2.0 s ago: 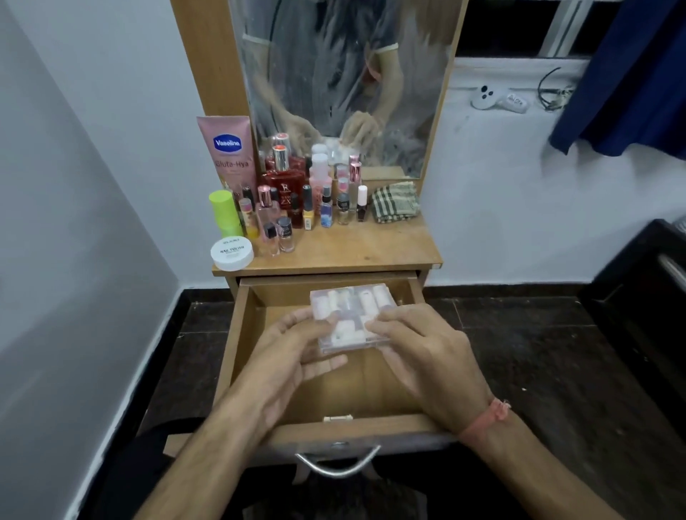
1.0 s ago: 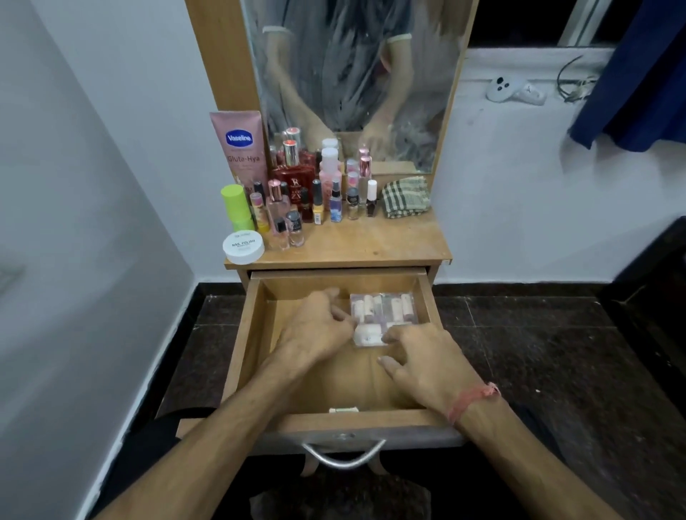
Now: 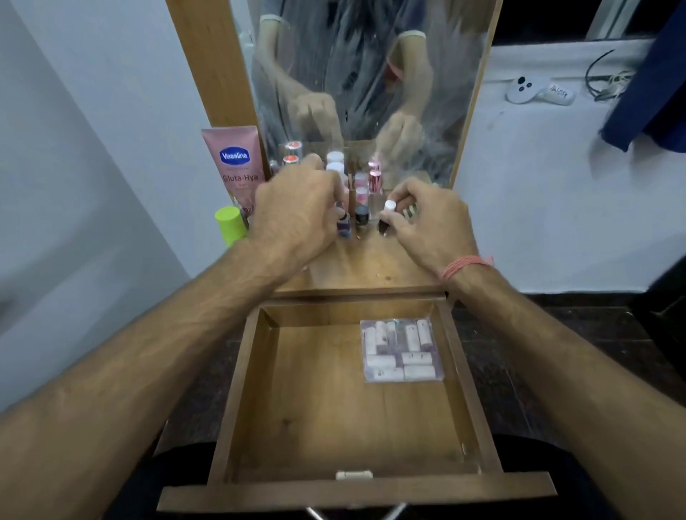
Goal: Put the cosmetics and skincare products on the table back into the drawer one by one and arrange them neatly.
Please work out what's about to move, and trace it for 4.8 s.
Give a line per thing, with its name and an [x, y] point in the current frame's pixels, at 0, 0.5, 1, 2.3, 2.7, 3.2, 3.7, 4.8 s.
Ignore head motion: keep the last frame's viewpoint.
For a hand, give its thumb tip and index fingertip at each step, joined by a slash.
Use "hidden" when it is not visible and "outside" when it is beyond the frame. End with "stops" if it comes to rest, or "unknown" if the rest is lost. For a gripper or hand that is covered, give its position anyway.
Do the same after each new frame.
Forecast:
blue nail polish bottle: [343, 220] [410, 370] [423, 385] [429, 383] stops
dark nail polish with white cap: [387, 218] [437, 386] [444, 386] stops
yellow nail polish with black cap: [323, 232] [323, 232] [323, 232] [323, 232] [324, 224] [357, 243] [382, 372] [398, 388]
glitter nail polish with black cap: [361, 221] [361, 221] [361, 221] [361, 221] [362, 221] [387, 277] [410, 379] [419, 387]
left hand: [340, 201]/[339, 193] [408, 351]/[405, 344] [424, 373]/[421, 365] [323, 191]/[322, 179] [334, 203]/[319, 193] [359, 227]/[359, 216] [380, 360]/[386, 339] [397, 379]/[404, 345]
right hand: [383, 211]/[392, 207] [437, 385]/[437, 370] [438, 385]/[437, 369] [385, 244]/[373, 217] [355, 225]/[362, 212] [386, 277]/[395, 268] [407, 395]/[412, 373] [416, 414]/[413, 363]

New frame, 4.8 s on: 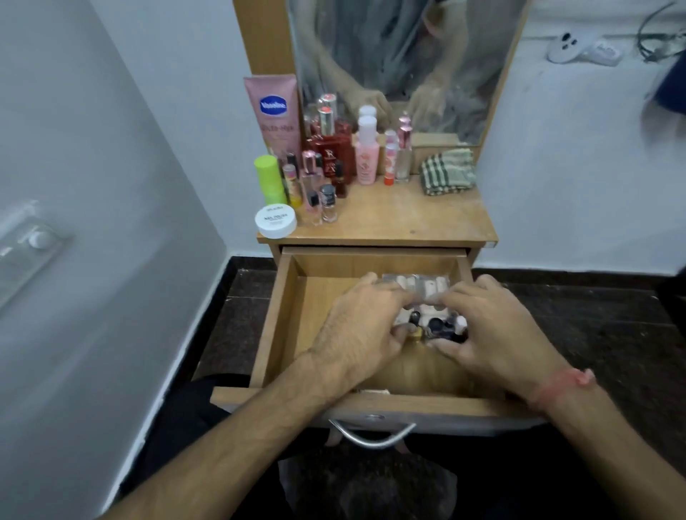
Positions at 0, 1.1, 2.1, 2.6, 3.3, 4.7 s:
small pale nail polish with black cap: [315, 208] [338, 251] [390, 337] [378, 334] [389, 335] [389, 335]
clear nail polish with black cap: [328, 203] [361, 243] [397, 323] [390, 323] stops
pink perfume bottle with metallic cap: [311, 177] [311, 177] [311, 177] [311, 177] [312, 181] [469, 377]
left hand: [414, 317]/[423, 289] [335, 246]/[330, 235] [390, 342]/[389, 326] [374, 343]/[374, 320] [305, 182]/[296, 159] [410, 354]/[454, 364]
right hand: [430, 350]/[430, 307] [357, 243]/[361, 229] [396, 327]/[387, 310] [399, 332]/[380, 298] [311, 188]/[320, 163] [459, 389]/[466, 368]

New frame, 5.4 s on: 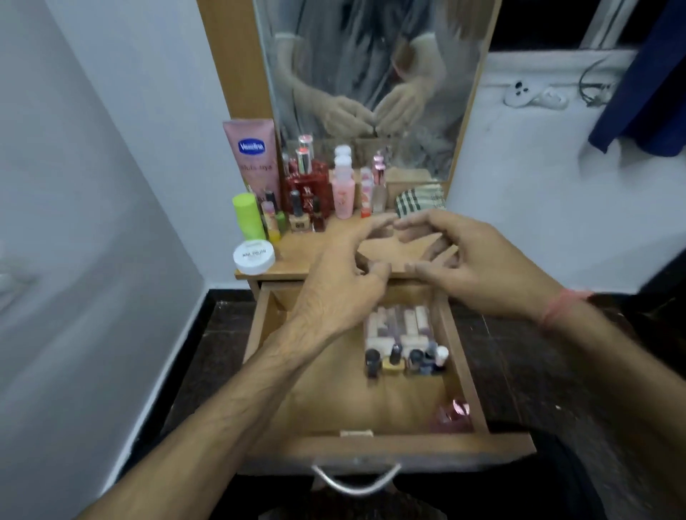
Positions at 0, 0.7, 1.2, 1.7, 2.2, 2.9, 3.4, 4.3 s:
clear perfume bottle with pink cap: [379, 189] [379, 188] [387, 211] [386, 226] [389, 241] [396, 256] [427, 310] [446, 379]
left hand: [380, 263]/[398, 213] [374, 202]/[374, 163] [384, 227]/[387, 204] [371, 235]/[374, 219] [388, 254]/[389, 214] [398, 266]/[385, 243] [432, 329]/[429, 314] [434, 398]/[438, 403]
right hand: [410, 264]/[398, 228] [381, 176]/[385, 163] [390, 202]/[391, 191] [378, 232]/[385, 222] [402, 252]/[402, 234] [414, 259]/[413, 239] [425, 331]/[424, 306] [449, 397]/[432, 374]

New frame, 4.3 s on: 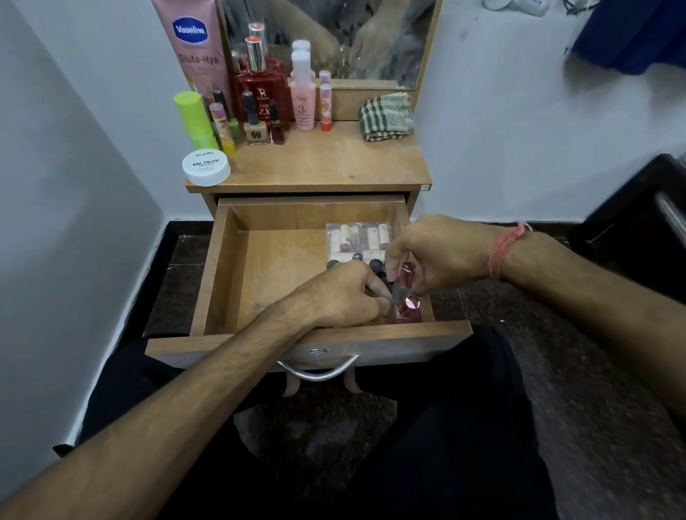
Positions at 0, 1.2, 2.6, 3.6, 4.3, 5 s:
pink bottle with white cap: [303, 92] [303, 92] [337, 250] [315, 297] [318, 300] [320, 309]
pink lip balm tube with orange cap: [326, 107] [326, 107] [400, 271] [400, 279] stops
left hand: [390, 302]/[395, 306] [295, 102]/[292, 70] [342, 237]/[339, 231] [321, 259]/[310, 263] [318, 266]/[312, 271] [247, 115]/[239, 81]
right hand: [403, 299]/[390, 280] [335, 119]/[324, 84] [402, 269]/[401, 263] [366, 251]/[365, 238] [321, 272]/[319, 258] [289, 141]/[278, 103]

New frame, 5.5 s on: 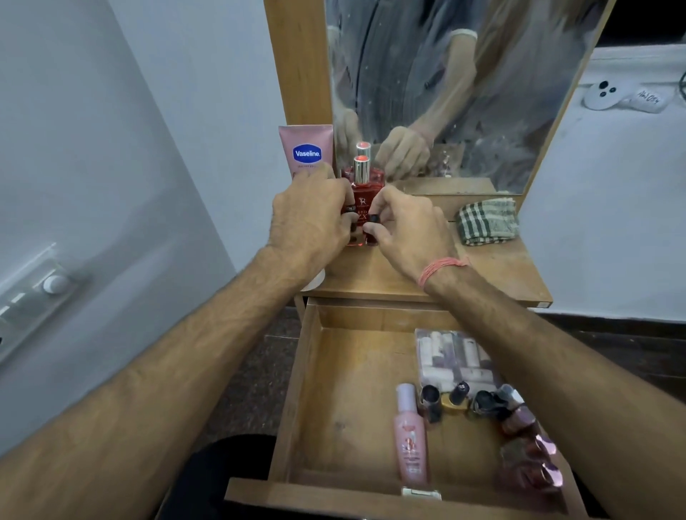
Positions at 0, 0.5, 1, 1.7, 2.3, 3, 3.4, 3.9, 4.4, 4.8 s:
beige nail polish with black cap: [352, 223] [420, 324] [470, 414] [465, 413] [468, 420] stops
dark red nail polish bottle: [372, 228] [469, 361] [497, 421] stops
yellow and pink lip balm tube: [324, 236] [324, 236] [324, 236] [324, 236] [324, 236] [321, 234] [323, 233] [424, 365] [454, 420] [454, 424]
green nail polish with black cap: [330, 226] [330, 226] [330, 226] [330, 226] [330, 226] [330, 221] [334, 219] [484, 356] [484, 434] [488, 438]
left hand: [357, 207]/[344, 184] [426, 312]/[416, 299] [492, 422]/[481, 389] [486, 428]/[478, 383] [485, 417]/[472, 376] [326, 212]/[311, 195] [327, 219]/[311, 203] [420, 352]/[414, 343] [456, 423]/[450, 410] [463, 429]/[452, 397]
right hand: [367, 222]/[376, 213] [472, 367]/[479, 346] [504, 436]/[501, 411] [507, 414]/[508, 402] [501, 394]/[501, 381] [344, 212]/[313, 190] [344, 209]/[335, 199] [488, 349]/[492, 327] [483, 434]/[479, 412] [487, 437]/[487, 411]

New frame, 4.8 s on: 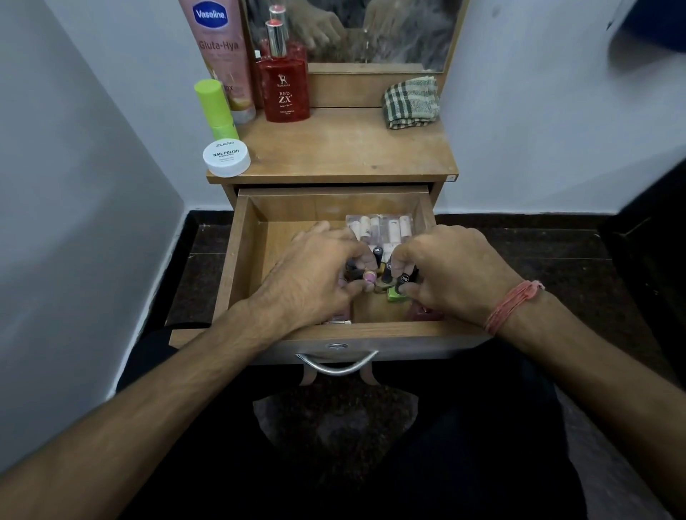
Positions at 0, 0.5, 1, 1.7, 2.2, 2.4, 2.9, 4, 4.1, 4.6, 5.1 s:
lime green cylindrical bottle: [217, 109] [217, 109] [217, 109] [234, 103] [356, 234] [378, 278] [396, 304] stops
small tube with blue cap: hidden hidden hidden [224, 103] [224, 103] [224, 103] [224, 103] [226, 109] [228, 110] [261, 126] [370, 285]
left hand: [376, 280]/[369, 258] [377, 282]/[373, 259] [199, 133]/[187, 112] [183, 104]/[219, 97] [298, 221]/[344, 227] [335, 249]/[366, 273] [368, 269]/[386, 302] [189, 107]/[210, 94] [188, 104]/[216, 97] [201, 105]/[244, 94] [336, 260]/[362, 277]
right hand: [393, 282]/[395, 264] [392, 280]/[401, 260] [250, 145]/[245, 118] [218, 109]/[230, 78] [355, 247]/[351, 210] [380, 295]/[375, 264] [386, 312]/[388, 289] [231, 108]/[209, 83] [221, 101]/[215, 86] [243, 100]/[245, 88] [364, 284]/[371, 270]

